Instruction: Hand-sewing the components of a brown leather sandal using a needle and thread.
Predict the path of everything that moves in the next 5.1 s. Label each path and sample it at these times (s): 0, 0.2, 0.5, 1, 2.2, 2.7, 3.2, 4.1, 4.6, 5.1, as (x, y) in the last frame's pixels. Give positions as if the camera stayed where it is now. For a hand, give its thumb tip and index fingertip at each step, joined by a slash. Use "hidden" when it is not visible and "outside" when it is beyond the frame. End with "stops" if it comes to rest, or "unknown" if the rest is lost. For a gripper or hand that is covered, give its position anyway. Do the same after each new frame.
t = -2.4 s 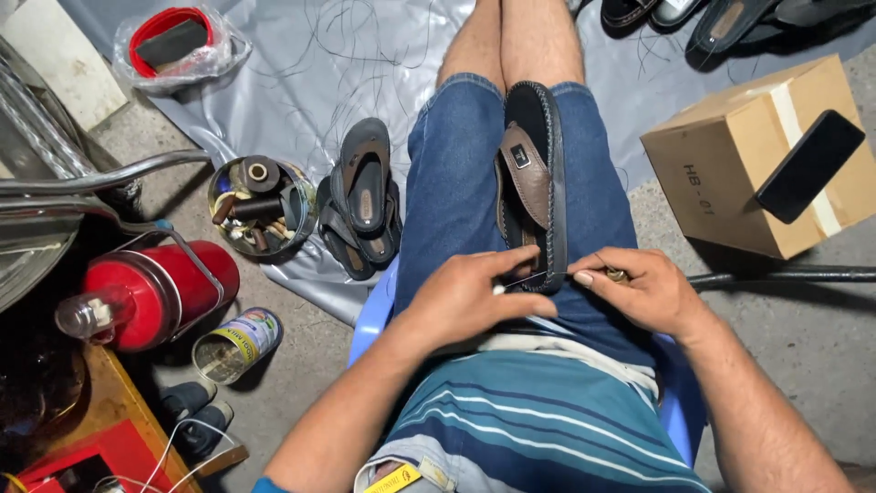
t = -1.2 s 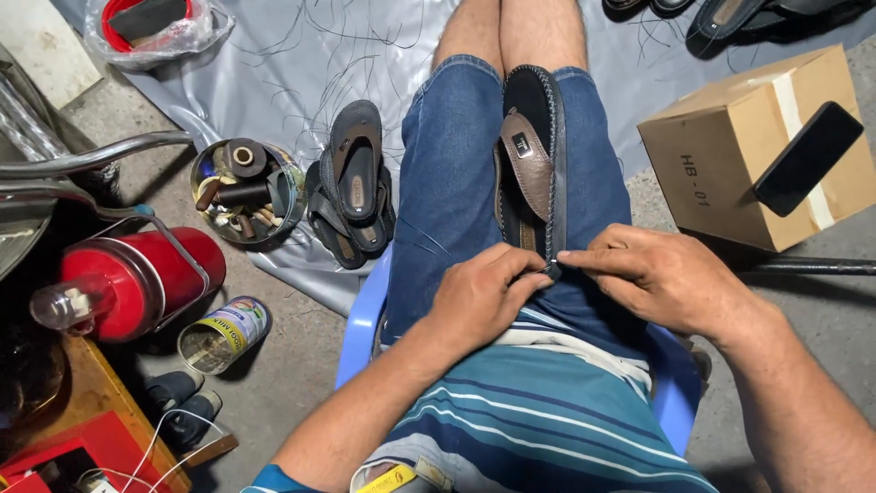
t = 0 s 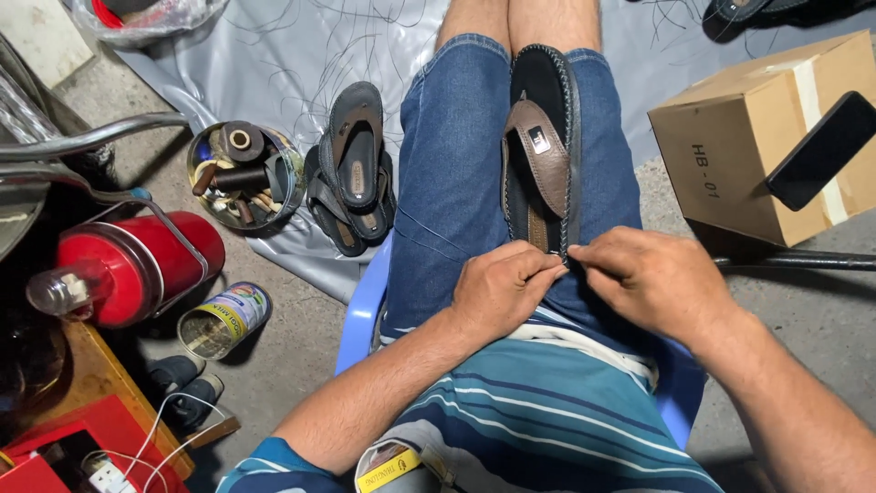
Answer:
brown-strapped black thong sandal: (542, 153) (539, 164) (537, 159) (540, 155) (527, 165) (513, 165) (519, 164) (483, 156) (487, 154) (492, 152)
wooden-handled sewing awl: hidden hidden hidden hidden hidden hidden (549, 236) (500, 245) (502, 240) (504, 235)
thin sewing thread: (431, 240) (433, 244) (436, 251) (436, 244) (444, 242) hidden hidden hidden (392, 256) (391, 256)
left hand: (555, 272)/(553, 266) (522, 283)/(519, 276) (549, 282)/(560, 277) (533, 270)/(556, 247) (374, 243)/(365, 216) (560, 298)/(505, 205) (536, 286)/(508, 231) (471, 273)/(464, 237) (482, 268)/(475, 232) (490, 268)/(482, 225)

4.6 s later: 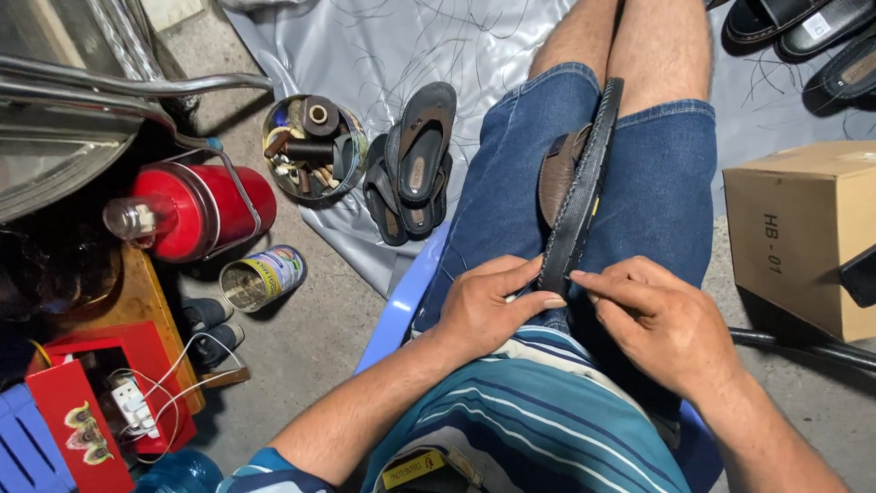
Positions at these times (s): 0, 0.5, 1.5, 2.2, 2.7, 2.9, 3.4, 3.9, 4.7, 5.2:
brown-strapped black thong sandal: (576, 189) (582, 189) (591, 193) (602, 200) (588, 202) (592, 203) (593, 208) (591, 203) (599, 198) (594, 194)
wooden-handled sewing awl: (575, 282) (579, 278) (612, 292) (595, 294) hidden hidden hidden hidden (637, 300) (636, 311)
thin sewing thread: (458, 268) (459, 268) (469, 270) (549, 284) (548, 279) (548, 277) hidden hidden (610, 285) (596, 286)
left hand: (547, 304)/(548, 266) (556, 307)/(560, 263) (564, 310)/(569, 264) (522, 295)/(529, 282) (551, 306)/(561, 293) (533, 282)/(526, 262) (531, 307)/(578, 275) (544, 314)/(598, 290) (587, 313)/(599, 274) (581, 294)/(588, 271)
right hand: (605, 305)/(580, 282) (598, 294)/(584, 277) (595, 292)/(602, 273) (606, 315)/(600, 287) (587, 310)/(582, 290) (585, 310)/(579, 287) (591, 324)/(581, 298) (615, 339)/(588, 297) (635, 325)/(640, 270) (675, 281)/(647, 308)

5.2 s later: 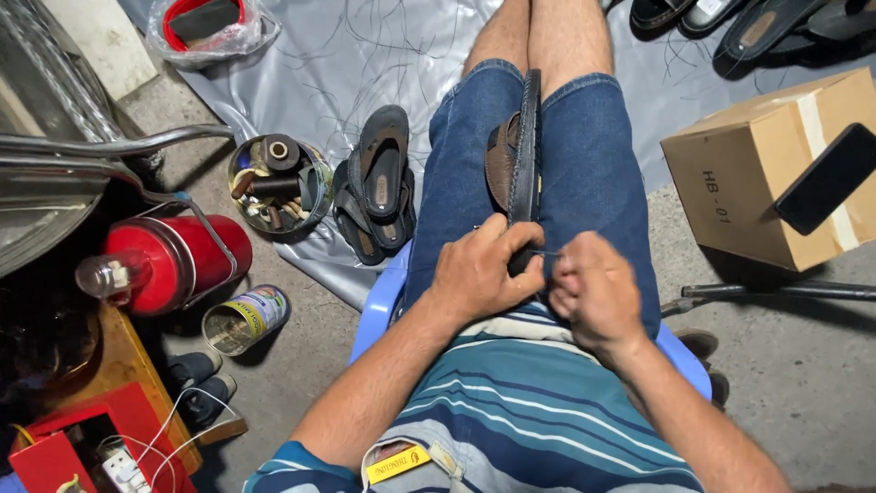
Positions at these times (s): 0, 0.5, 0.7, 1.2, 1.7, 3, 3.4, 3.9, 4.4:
brown-strapped black thong sandal: (519, 170) (536, 185) (552, 177) (679, 128) outside (729, 105) outside outside outside
wooden-handled sewing awl: (587, 270) (589, 281) (590, 285) (752, 281) outside (787, 205) (805, 44) (588, 122) (592, 124)
left hand: (533, 263)/(533, 241) (526, 282)/(509, 211) (518, 288)/(555, 250) (492, 267)/(525, 247) (487, 239)/(518, 219) (521, 253)/(544, 234) (520, 250)/(542, 235) (507, 243)/(525, 230) (410, 195)/(418, 187)

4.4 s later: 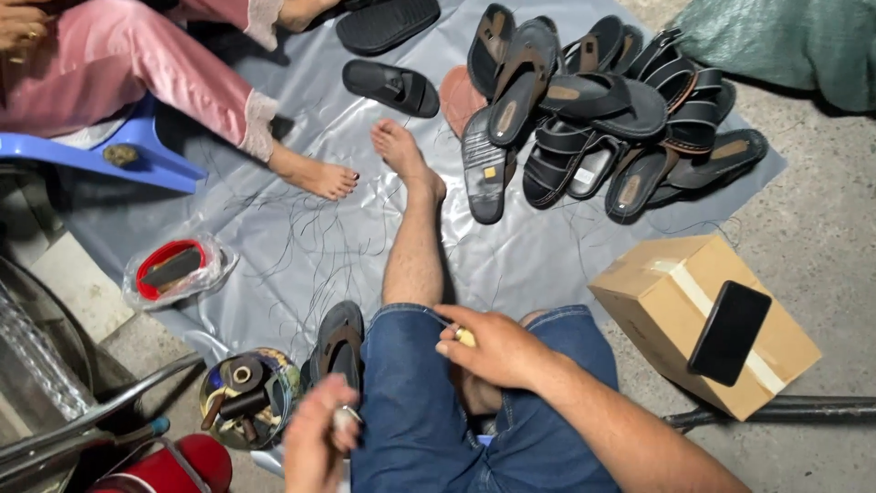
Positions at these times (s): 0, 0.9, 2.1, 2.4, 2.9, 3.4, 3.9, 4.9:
brown-strapped black thong sandal: (338, 349) (348, 330) (422, 473) outside (498, 464) outside outside (466, 488)
wooden-handled sewing awl: (464, 336) (446, 312) outside (554, 467) (519, 387) (532, 436) (546, 492) hidden
left hand: (330, 399)/(341, 384) (337, 336)/(337, 345) outside outside outside outside outside outside
right hand: (447, 349)/(438, 310) (421, 322)/(419, 281) outside/(529, 463) (530, 489)/(534, 430) (503, 413)/(510, 394) outside/(541, 491) outside outside/(530, 489)

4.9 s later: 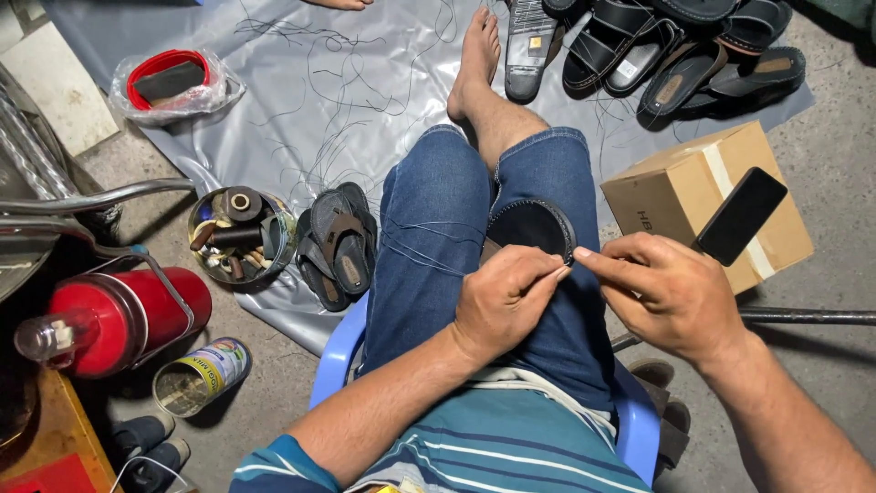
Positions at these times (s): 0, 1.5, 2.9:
brown-strapped black thong sandal: (528, 238) (519, 240) (551, 244)
thin sewing thread: (431, 242) (427, 247) (453, 236)
left hand: (557, 272)/(556, 264) (546, 272)/(546, 261) (555, 249)/(574, 232)
right hand: (608, 281)/(581, 255) (588, 278)/(566, 249) (654, 294)/(633, 234)

